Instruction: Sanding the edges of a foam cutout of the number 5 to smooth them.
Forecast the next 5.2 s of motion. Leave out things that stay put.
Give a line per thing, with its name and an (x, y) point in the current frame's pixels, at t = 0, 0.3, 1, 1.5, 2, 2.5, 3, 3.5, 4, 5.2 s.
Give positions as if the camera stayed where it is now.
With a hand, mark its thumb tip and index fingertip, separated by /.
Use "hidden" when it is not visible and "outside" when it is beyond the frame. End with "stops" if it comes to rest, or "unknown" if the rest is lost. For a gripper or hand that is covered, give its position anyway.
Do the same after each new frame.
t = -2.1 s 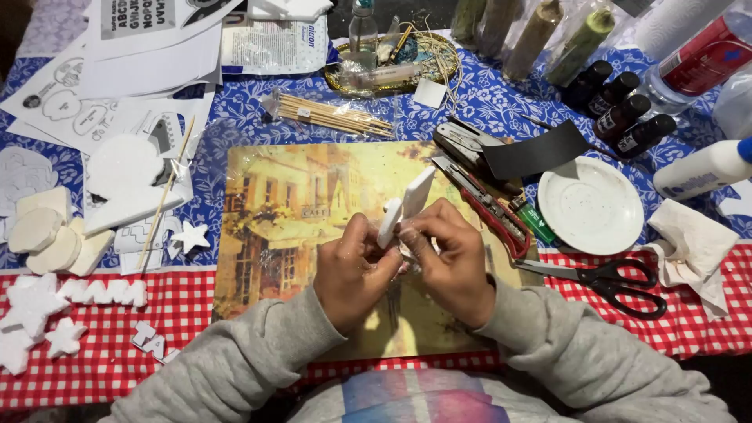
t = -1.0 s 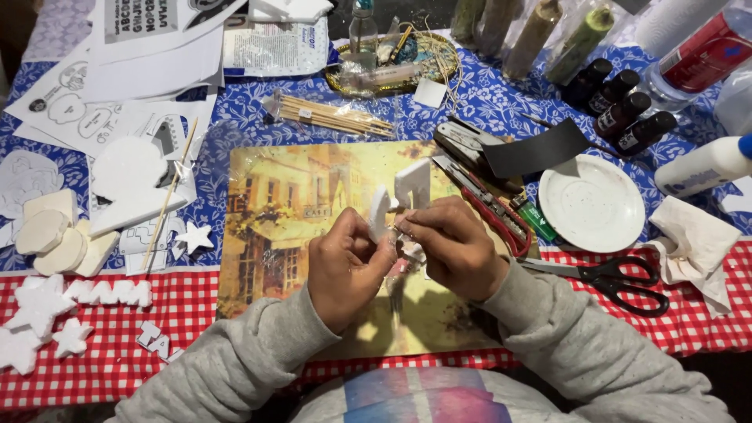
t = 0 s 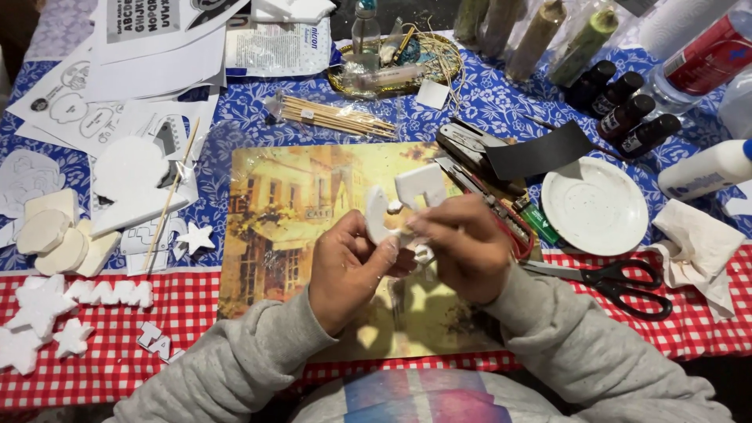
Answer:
white foam number 5: (402, 206) (401, 205) (389, 193) (391, 194) (411, 201) (410, 198) (411, 197) (405, 194) (384, 182) (382, 195)
small piece of sandpaper: (405, 223) (418, 218) (419, 233) (435, 214) (432, 201) (400, 223) (402, 219) (396, 220) (395, 248) (399, 211)
left hand: (391, 239)/(389, 233) (390, 238)/(392, 227) (376, 228)/(375, 218) (379, 232)/(380, 214) (391, 239)/(397, 229) (390, 237)/(397, 229) (391, 241)/(394, 228) (387, 234)/(385, 234) (368, 225)/(367, 231) (399, 242)/(414, 238)
right hand: (430, 232)/(412, 221) (436, 227)/(424, 216) (441, 244)/(420, 236) (456, 226)/(440, 212) (446, 200)/(435, 200) (412, 241)/(401, 226) (420, 245)/(406, 226) (408, 249)/(398, 223) (404, 259)/(388, 240) (423, 209)/(418, 206)

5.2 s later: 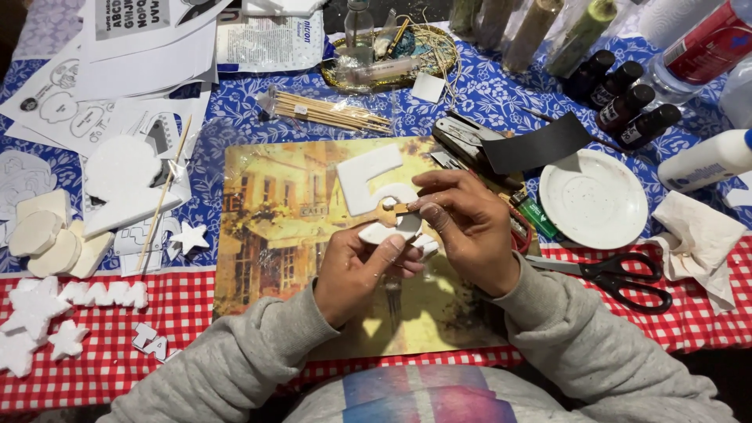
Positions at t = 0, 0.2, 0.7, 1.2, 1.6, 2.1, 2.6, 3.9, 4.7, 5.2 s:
white foam number 5: (381, 194) (387, 196) (371, 204) (373, 198) (365, 198) (366, 201) (363, 200) (366, 197) (369, 194) (370, 193)
left hand: (398, 240)/(413, 237) (406, 245)/(415, 237) (383, 202)/(388, 198) (387, 200)/(391, 202) (380, 201)/(384, 191) (380, 203)/(381, 198) (379, 203)/(379, 199) (393, 223)/(390, 204) (396, 230)/(402, 232) (394, 231)/(394, 233)
right hand: (421, 207)/(416, 204) (423, 209)/(416, 210) (428, 228)/(419, 220) (417, 242)/(395, 222) (430, 222)/(417, 210) (420, 232)/(398, 212) (400, 250)/(381, 225) (414, 219)/(411, 203) (407, 229)/(398, 214) (403, 222)/(394, 209)

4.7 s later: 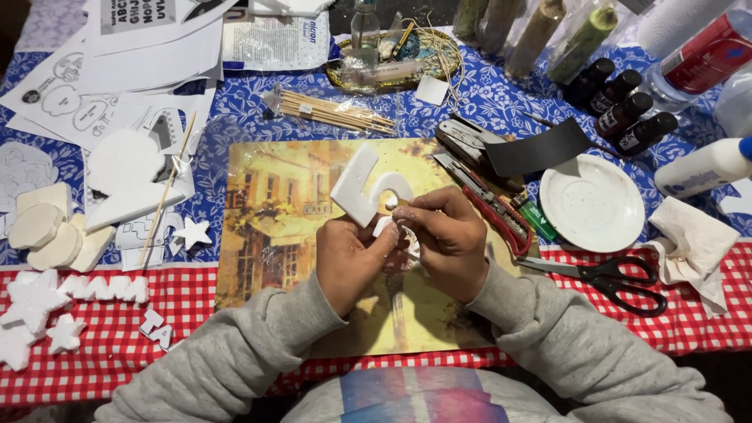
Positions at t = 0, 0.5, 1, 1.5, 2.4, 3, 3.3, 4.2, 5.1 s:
white foam number 5: (370, 190) (371, 189) (374, 187) (374, 189) (373, 185) (377, 184) (374, 180) (380, 181) (401, 192)
left hand: (396, 227)/(403, 229) (395, 227)/(394, 230) (396, 226)/(392, 233) (394, 226)/(394, 223) (394, 226)/(392, 220) (392, 224)/(393, 213) (393, 221)/(396, 212) (402, 227)/(409, 209) (405, 227)/(398, 216)
right hand: (408, 226)/(399, 211) (403, 219)/(395, 205) (409, 219)/(397, 204) (401, 220)/(396, 208) (404, 219)/(395, 209) (402, 219)/(395, 207) (403, 217)/(396, 205) (430, 226)/(409, 211) (405, 220)/(404, 209)

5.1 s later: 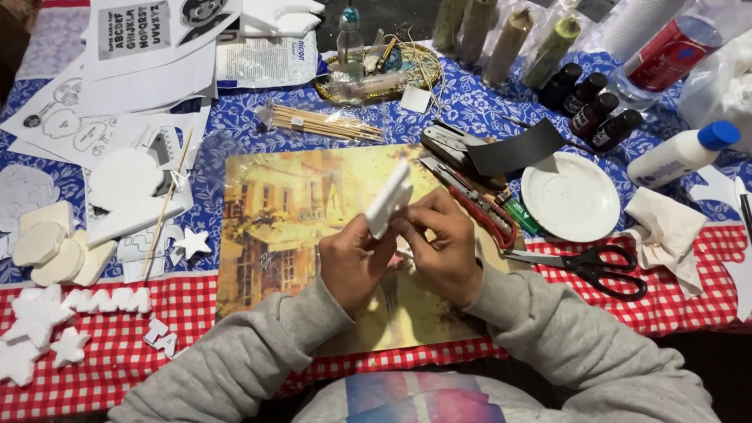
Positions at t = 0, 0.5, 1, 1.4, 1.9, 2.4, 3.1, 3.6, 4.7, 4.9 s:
white foam number 5: (390, 200) (390, 208) (390, 205) (386, 203) (386, 203) (375, 196) (369, 185) stops
small piece of sandpaper: (396, 216) (403, 213) (401, 214) (397, 216) (397, 213) (407, 204) (386, 209) (384, 210) (384, 208) (393, 208)
left hand: (395, 232)/(389, 223) (398, 230)/(387, 228) (396, 231)/(386, 231) (393, 230)/(383, 224) (394, 230)/(384, 225) (388, 228)/(383, 212) (383, 231)/(393, 217) stops
right hand: (396, 226)/(394, 216) (402, 220)/(398, 221) (400, 221)/(395, 217) (401, 227)/(400, 216) (399, 222)/(397, 214) (412, 209)/(406, 206) (401, 232)/(390, 215) (402, 234)/(387, 215) (404, 235)/(388, 214) (413, 228)/(396, 209)

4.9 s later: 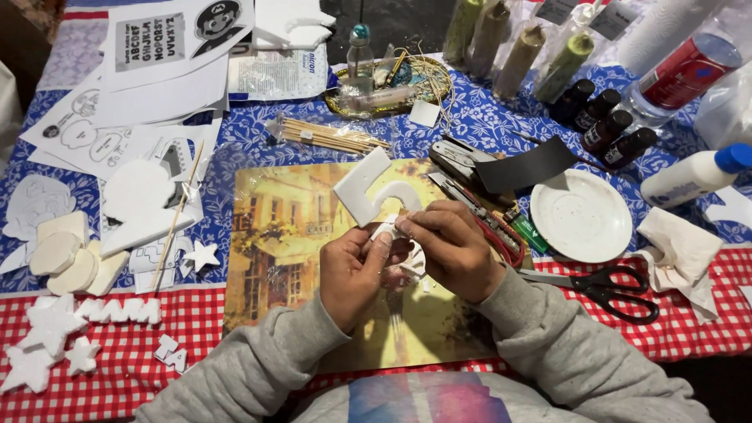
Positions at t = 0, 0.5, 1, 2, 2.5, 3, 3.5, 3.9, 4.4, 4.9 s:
white foam number 5: (376, 194) (373, 193) (374, 191) (391, 212) (390, 211) (375, 199) (376, 198) (376, 199) (383, 202) (386, 203)
small piece of sandpaper: (399, 217) (393, 219) (387, 218) (399, 226) (398, 228) (399, 211) (415, 206) (409, 210) (404, 219) (405, 219)
left hand: (388, 239)/(398, 228) (383, 235)/(395, 222) (384, 233)/(393, 218) (395, 246)/(388, 231) (395, 241)/(376, 242) (393, 240)/(388, 221) (390, 238)/(397, 224) (388, 238)/(396, 226) (389, 241)/(398, 233) (383, 237)/(390, 236)
right hand: (419, 237)/(402, 219) (416, 243)/(395, 221) (407, 246)/(388, 222) (407, 237)/(401, 223) (408, 244)/(402, 224) (421, 227)/(401, 212) (427, 216)/(419, 202) (429, 218)/(412, 211) (418, 225)/(406, 222) (421, 226)/(407, 222)

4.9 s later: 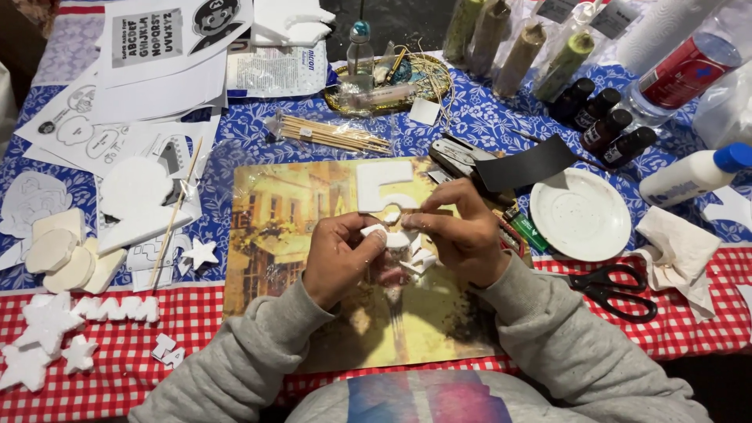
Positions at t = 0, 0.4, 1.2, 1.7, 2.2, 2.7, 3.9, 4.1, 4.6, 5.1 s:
white foam number 5: (387, 201) (394, 194) (401, 191) (405, 196) (406, 198) (401, 207) (396, 224) (396, 235) (394, 231) (403, 213)
small piece of sandpaper: (405, 216) (415, 207) (399, 224) (401, 217) (400, 227) (421, 211) (401, 226) (404, 225) (402, 222) (402, 219)
left hand: (383, 234)/(390, 233) (387, 229)/(387, 220) (394, 239)/(403, 231) (394, 237)/(401, 233) (396, 242)/(403, 232) (389, 239)/(397, 221) (396, 248)/(401, 246) (388, 234)/(397, 236) (393, 242)/(401, 228) (396, 237)/(404, 224)
right hand: (422, 224)/(407, 219) (422, 215)/(417, 205) (412, 240)/(400, 224) (420, 228)/(406, 215) (417, 238)/(408, 225) (431, 206)/(422, 203) (416, 245)/(405, 228) (424, 242)/(408, 231) (420, 241)/(405, 226) (412, 239)/(406, 221)

